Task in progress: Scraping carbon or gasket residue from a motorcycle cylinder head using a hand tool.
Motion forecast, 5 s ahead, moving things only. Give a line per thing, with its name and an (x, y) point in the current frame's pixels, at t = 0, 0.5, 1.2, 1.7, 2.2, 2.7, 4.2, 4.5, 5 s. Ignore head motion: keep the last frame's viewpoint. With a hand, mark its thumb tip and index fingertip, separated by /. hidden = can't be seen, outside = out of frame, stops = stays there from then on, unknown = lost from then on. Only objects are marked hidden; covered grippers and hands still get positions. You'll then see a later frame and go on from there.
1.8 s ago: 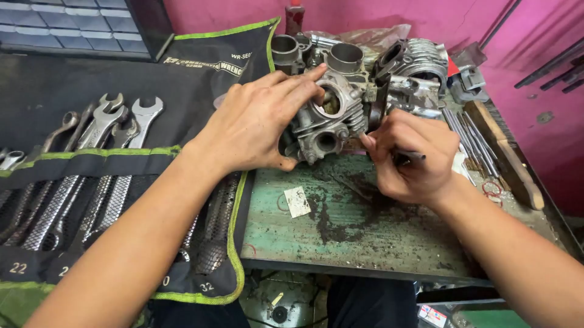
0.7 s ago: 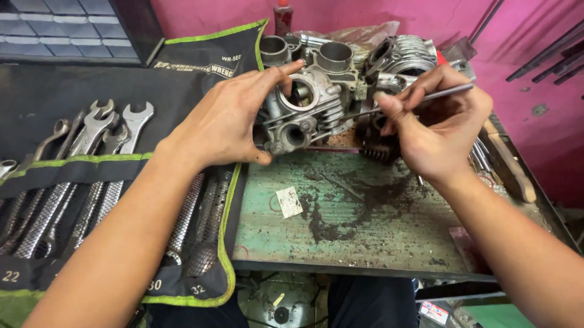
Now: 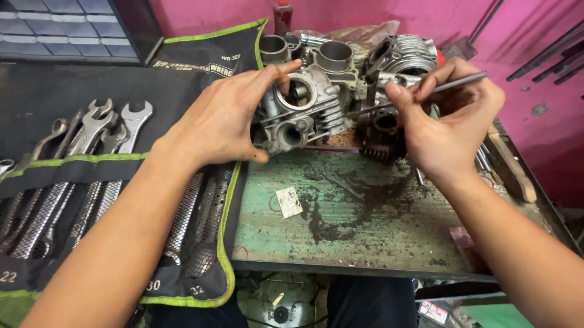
thin silver-handled brush: (411, 97) (394, 107) (392, 115) (413, 117) (382, 123) (405, 112) (379, 131) (388, 115) (360, 146)
right hand: (392, 84)/(415, 94) (370, 94)/(398, 100) (371, 103)/(399, 118) (390, 98)/(415, 121) (362, 118)/(382, 131) (372, 103)/(405, 119) (357, 132)/(372, 142) (361, 110)/(384, 117) (355, 144)/(357, 164)

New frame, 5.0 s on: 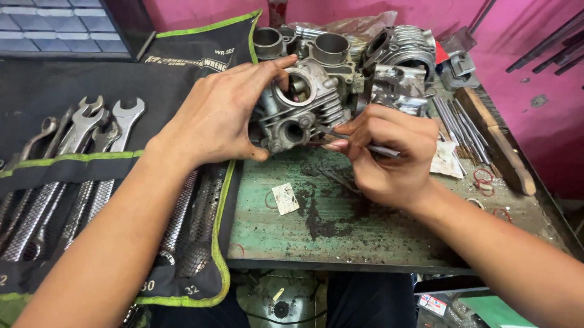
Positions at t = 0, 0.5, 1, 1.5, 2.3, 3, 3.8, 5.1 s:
finned aluminium cylinder head: (296, 105) (295, 107) (292, 104) (290, 104) (293, 107) (297, 116) (295, 117) (288, 109)
thin silver-handled brush: (356, 140) (354, 140) (359, 132) (370, 117) (361, 130) (371, 122) (364, 126) (369, 123)
left hand: (267, 167)/(293, 59) (262, 165)/(293, 60) (258, 165)/(288, 56) (261, 162)/(284, 54) (260, 165)/(289, 66) (259, 168)/(299, 75) (249, 158)/(282, 103) (257, 157)/(289, 72)
right hand: (351, 138)/(353, 159) (338, 136)/(360, 163) (355, 134)/(365, 157) (349, 114)/(366, 134) (368, 134)/(363, 149) (349, 123)/(361, 144) (357, 131)/(355, 146) (365, 127)/(359, 138)

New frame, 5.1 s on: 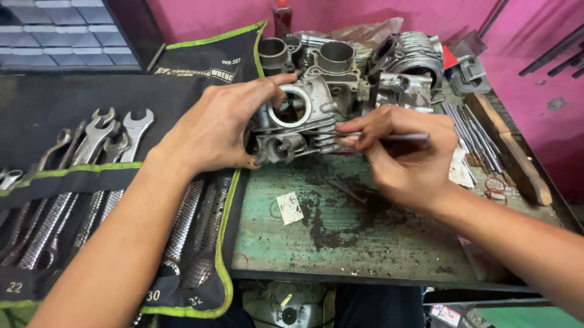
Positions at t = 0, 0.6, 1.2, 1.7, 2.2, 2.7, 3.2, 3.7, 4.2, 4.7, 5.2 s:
finned aluminium cylinder head: (290, 120) (298, 123) (309, 123) (311, 125) (315, 128) (316, 129) (316, 125) (314, 120) (312, 120) stops
thin silver-handled brush: (370, 136) (378, 152) (376, 168) (384, 174) (394, 166) (390, 161) (407, 137) (404, 137) (405, 128) (397, 114) (392, 120)
left hand: (260, 168)/(290, 85) (266, 172)/(281, 111) (274, 180)/(293, 104) (276, 182)/(301, 101) (277, 183)/(309, 106) (278, 183)/(313, 106) (280, 180)/(306, 101) (278, 178)/(300, 96) (278, 178)/(302, 93) (273, 179)/(295, 98) (275, 180)/(295, 94)
right hand: (366, 139)/(360, 151) (368, 152)/(380, 173) (375, 173)/(379, 180) (369, 166)/(389, 184) (378, 160)/(398, 179) (383, 159)/(384, 179) (381, 129)/(393, 152) (400, 141)/(394, 150) (380, 128)/(392, 133) (375, 117)/(397, 120) (370, 123)/(392, 123)

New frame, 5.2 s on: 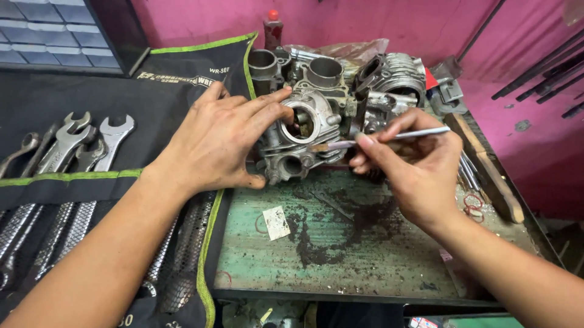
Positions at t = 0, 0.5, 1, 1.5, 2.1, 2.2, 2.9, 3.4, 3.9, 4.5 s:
finned aluminium cylinder head: (297, 134) (298, 135) (299, 137) (305, 141) (306, 140) (306, 139) (291, 132) (282, 134) (287, 137) (290, 140)
thin silver-handled brush: (381, 139) (375, 139) (364, 145) (345, 186) (354, 184) (356, 186) (395, 148) (393, 150) (392, 126) (407, 140)
left hand: (261, 194)/(284, 108) (259, 194)/(286, 112) (261, 193)/(288, 111) (266, 194)/(300, 119) (267, 191)/(302, 115) (267, 192)/(299, 111) (253, 188)/(274, 115) (240, 182)/(264, 120) (246, 188)/(277, 119) (248, 189)/(283, 121)
right hand: (360, 141)/(382, 143) (359, 139)/(381, 141) (347, 147)/(368, 147) (334, 184)/(343, 199) (331, 174)/(346, 193) (334, 174)/(347, 195) (375, 137)/(384, 155) (371, 145)/(382, 156) (366, 120)/(394, 127) (379, 131)/(399, 140)

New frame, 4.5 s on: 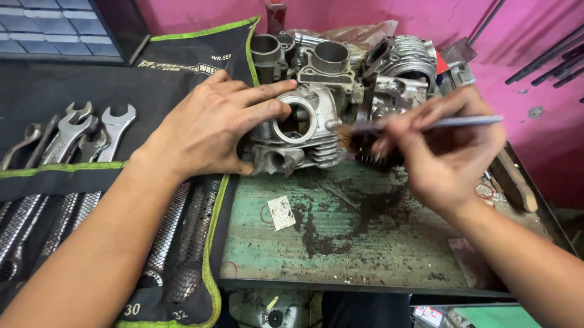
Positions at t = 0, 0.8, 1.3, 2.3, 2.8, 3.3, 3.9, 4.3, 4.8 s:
finned aluminium cylinder head: (294, 128) (286, 104) (284, 104) (282, 102) (287, 110) (282, 107) stops
thin silver-handled brush: (418, 125) (388, 106) (370, 81) (381, 64) (375, 97) (361, 128) (346, 151) (340, 141) (353, 117)
left hand: (251, 178)/(286, 107) (279, 162)/(275, 95) (284, 143)/(307, 84) (274, 143)/(303, 87) (279, 152)/(308, 96) (280, 148)/(304, 92) (284, 148)/(305, 90) stops
right hand: (388, 116)/(409, 125) (361, 103)/(385, 111) (346, 86)/(367, 86) (356, 66)/(380, 67) (351, 90)/(366, 108) (352, 125)/(354, 139) (326, 152)/(337, 152) (327, 154)/(335, 147) (359, 112)/(343, 130)

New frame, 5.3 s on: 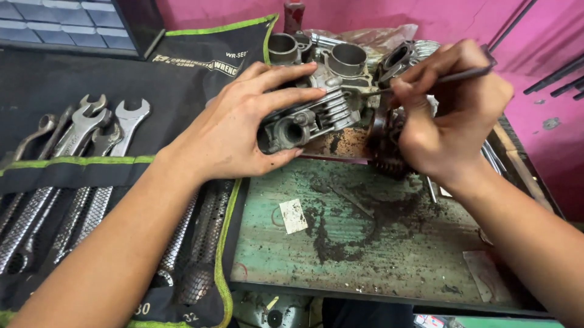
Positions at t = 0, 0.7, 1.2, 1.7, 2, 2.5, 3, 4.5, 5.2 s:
finned aluminium cylinder head: (306, 109) (306, 111) (307, 109) (304, 108) (304, 107) (306, 109) (307, 111) (298, 132) (301, 133)
thin silver-handled brush: (420, 84) (380, 130) (372, 156) (419, 118) (411, 137) (422, 133) (430, 133) (386, 162) (382, 154)
left hand: (298, 151)/(328, 91) (301, 155)/(331, 96) (299, 153)/(327, 90) (293, 149)/(325, 90) (295, 150)/(325, 92) (295, 154)/(326, 94) (291, 156)/(326, 103) (277, 183)/(313, 105) (276, 178)/(315, 108)
right hand: (411, 80)/(423, 90) (382, 128)/(369, 142) (375, 138)/(359, 164) (402, 108)/(409, 126) (389, 129)/(403, 143) (406, 126)/(421, 138) (408, 125)/(419, 150) (360, 166)/(382, 177) (356, 156)/(382, 168)

